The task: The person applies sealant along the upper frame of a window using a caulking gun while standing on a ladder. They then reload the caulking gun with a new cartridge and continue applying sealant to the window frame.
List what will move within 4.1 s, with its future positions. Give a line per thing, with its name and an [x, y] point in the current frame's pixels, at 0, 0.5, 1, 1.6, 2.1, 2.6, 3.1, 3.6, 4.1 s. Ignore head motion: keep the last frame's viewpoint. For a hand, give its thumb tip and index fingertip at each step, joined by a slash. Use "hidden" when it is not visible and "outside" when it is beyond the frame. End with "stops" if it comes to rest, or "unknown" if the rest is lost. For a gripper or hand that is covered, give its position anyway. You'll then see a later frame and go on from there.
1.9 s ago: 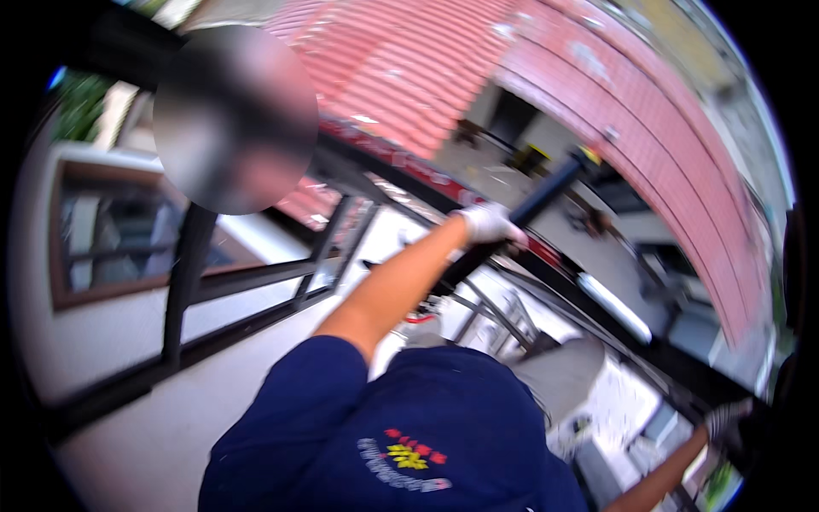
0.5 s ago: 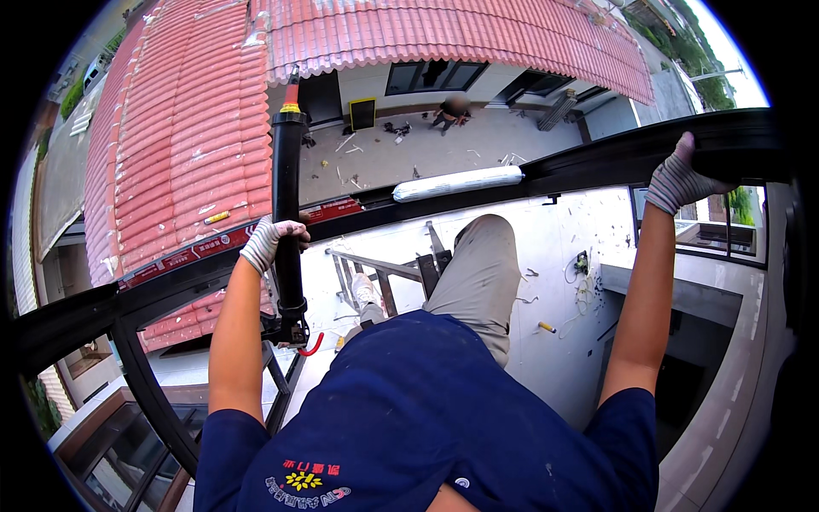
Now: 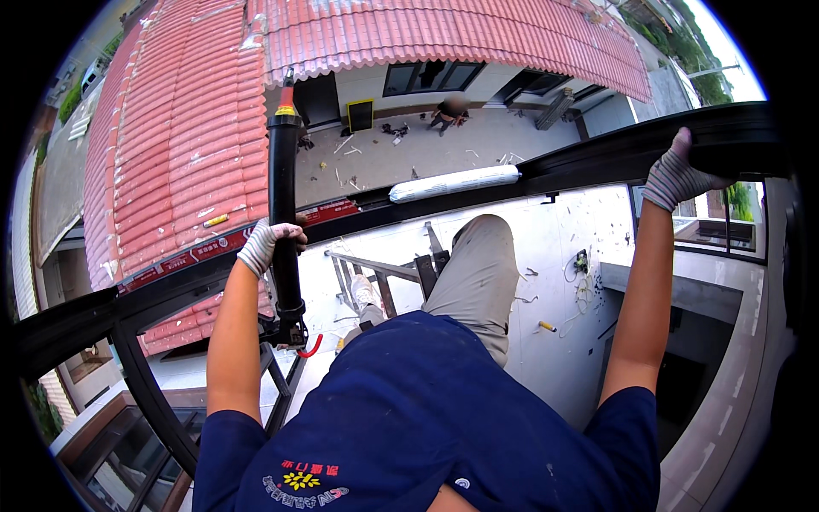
left hand: [296, 229]/[304, 222] [292, 230]/[301, 228] [293, 232]/[300, 224] [298, 239]/[300, 230] [294, 242]/[297, 231] [292, 246]/[291, 234] [293, 244]/[300, 236] [297, 240]/[301, 232] [287, 235]/[294, 228]
right hand: [680, 122]/[731, 162] [680, 125]/[734, 166] [680, 127]/[733, 161] [699, 158]/[737, 184] [703, 166]/[738, 188] [698, 171]/[736, 198] [695, 157]/[727, 175] [698, 157]/[739, 188] [682, 138]/[733, 176]

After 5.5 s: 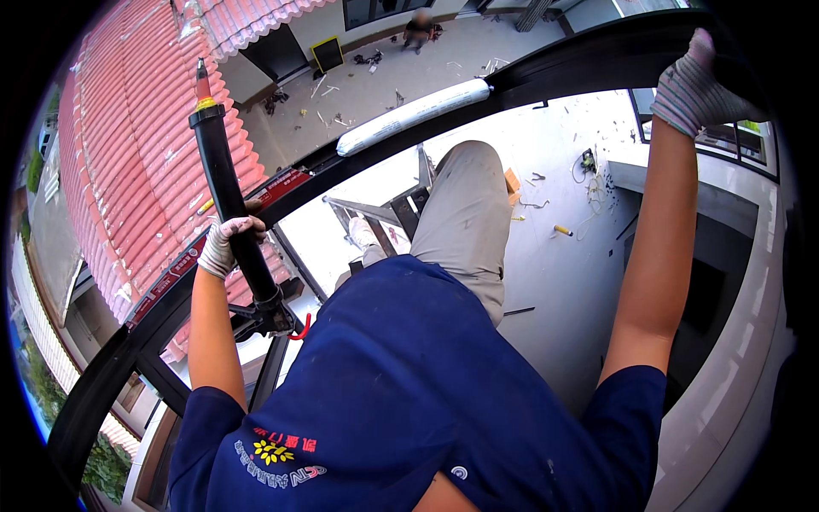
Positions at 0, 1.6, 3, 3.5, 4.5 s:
black caulking gun: [232, 212] [227, 221] [199, 256] [197, 259] [191, 259]
left hand: [246, 220]/[257, 206] [242, 224]/[246, 213] [214, 260]/[210, 243] [210, 261]/[210, 242] [210, 274]/[212, 254]

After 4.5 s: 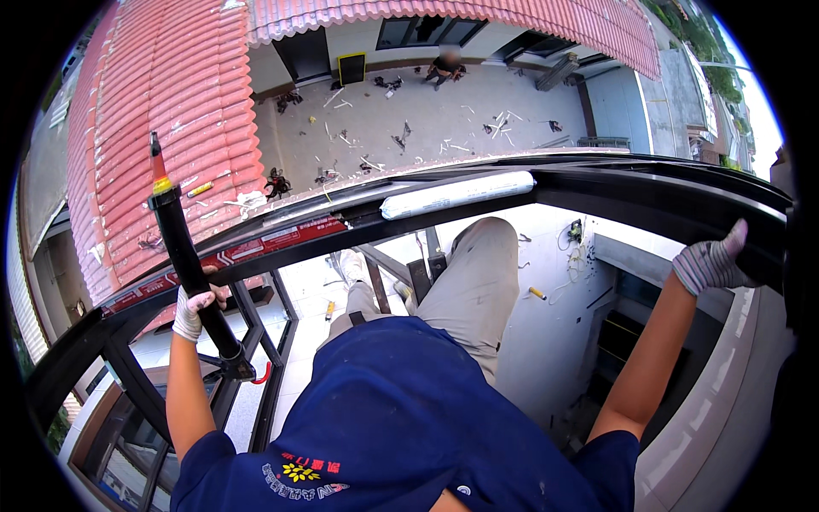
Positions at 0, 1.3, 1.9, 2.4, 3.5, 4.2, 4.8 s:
left hand: [210, 295]/[212, 269] [209, 299]/[213, 276] [208, 300]/[212, 276] [209, 299]/[213, 275] [208, 297]/[212, 271] [197, 285]/[212, 279] [194, 273]/[205, 268]
right hand: [737, 216]/[762, 254] [743, 239]/[755, 264] [743, 241]/[756, 255] [740, 240]/[754, 261] [738, 221]/[761, 260] [723, 197]/[756, 250] [723, 190]/[762, 248]

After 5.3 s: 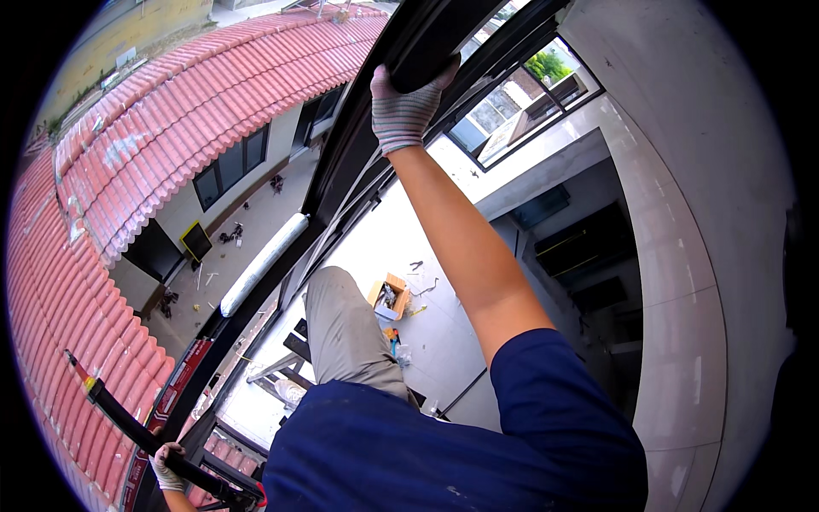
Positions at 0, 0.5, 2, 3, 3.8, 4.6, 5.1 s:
left hand: [162, 446]/[157, 429] [163, 446]/[157, 428] [171, 453]/[167, 435] [169, 453]/[166, 437] stops
right hand: [375, 72]/[459, 53] [376, 69]/[460, 53] [417, 65]/[471, 61] [412, 65]/[467, 56] [417, 69]/[467, 60] [425, 70]/[488, 69] [430, 71]/[476, 63]

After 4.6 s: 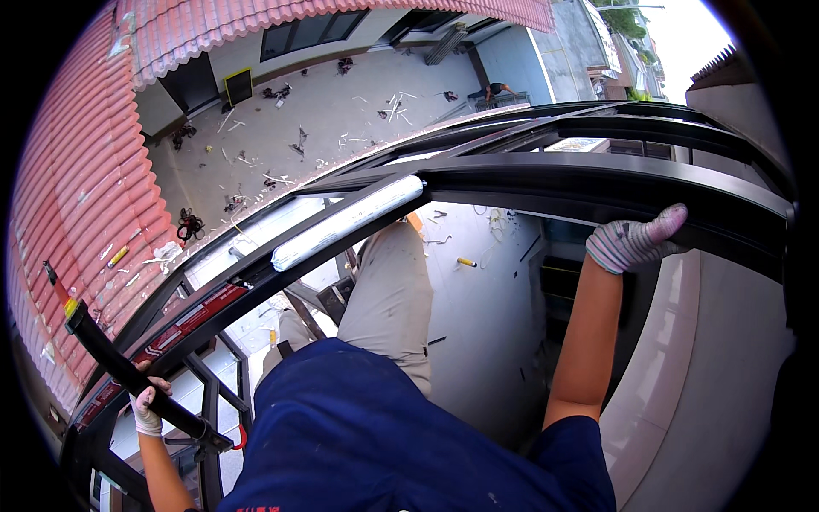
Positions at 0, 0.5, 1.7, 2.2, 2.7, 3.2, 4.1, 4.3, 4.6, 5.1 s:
black caulking gun: [125, 372] [126, 372] [125, 372] [128, 371] [125, 370] [122, 362] [118, 356] [121, 358] [116, 363] [112, 370]
left hand: [149, 388]/[146, 361] [150, 387]/[146, 360] [153, 390]/[146, 360] [152, 388]/[145, 358] [152, 385]/[144, 356] [145, 374]/[140, 345] [138, 361]/[129, 335] [139, 356]/[128, 335] [133, 350]/[130, 352] [127, 359]/[129, 359]
right hand: [675, 202]/[696, 227] [676, 204]/[696, 219] [677, 202]/[696, 217] [675, 202]/[694, 219] [664, 184]/[693, 209] [651, 174]/[698, 204] [660, 166]/[697, 195] [660, 173]/[701, 199] [656, 178]/[707, 205] [660, 174]/[706, 185]

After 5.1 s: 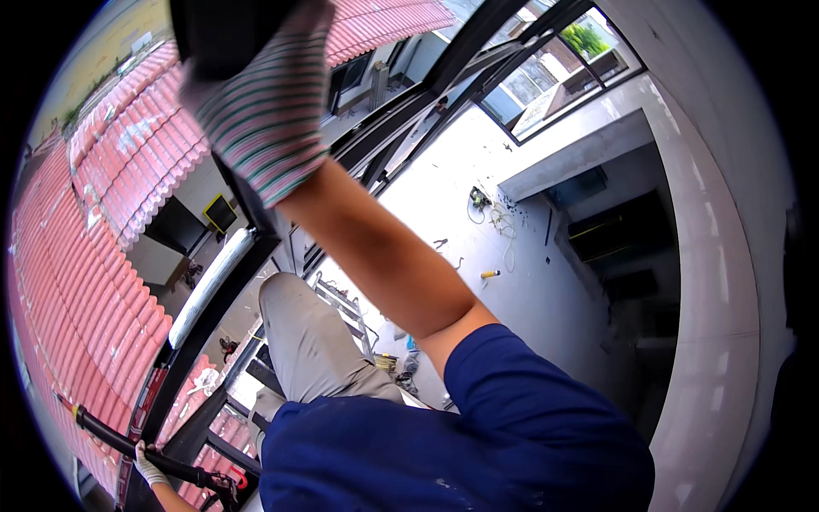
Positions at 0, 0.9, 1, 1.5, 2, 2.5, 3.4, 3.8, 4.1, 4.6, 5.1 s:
left hand: [136, 439]/[139, 441] [151, 446]/[148, 436] [150, 447]/[146, 437] [147, 452]/[148, 439] [149, 455]/[149, 437] [156, 448]/[152, 430] [148, 443]/[158, 439] [149, 444]/[148, 426] stops
right hand: [211, 52]/outside [410, 11]/outside [422, 3]/outside [387, 10]/outside [350, 18]/outside [311, 37]/outside [276, 41]/outside [286, 38]/outside [295, 35]/outside [304, 36]/outside [292, 33]/outside

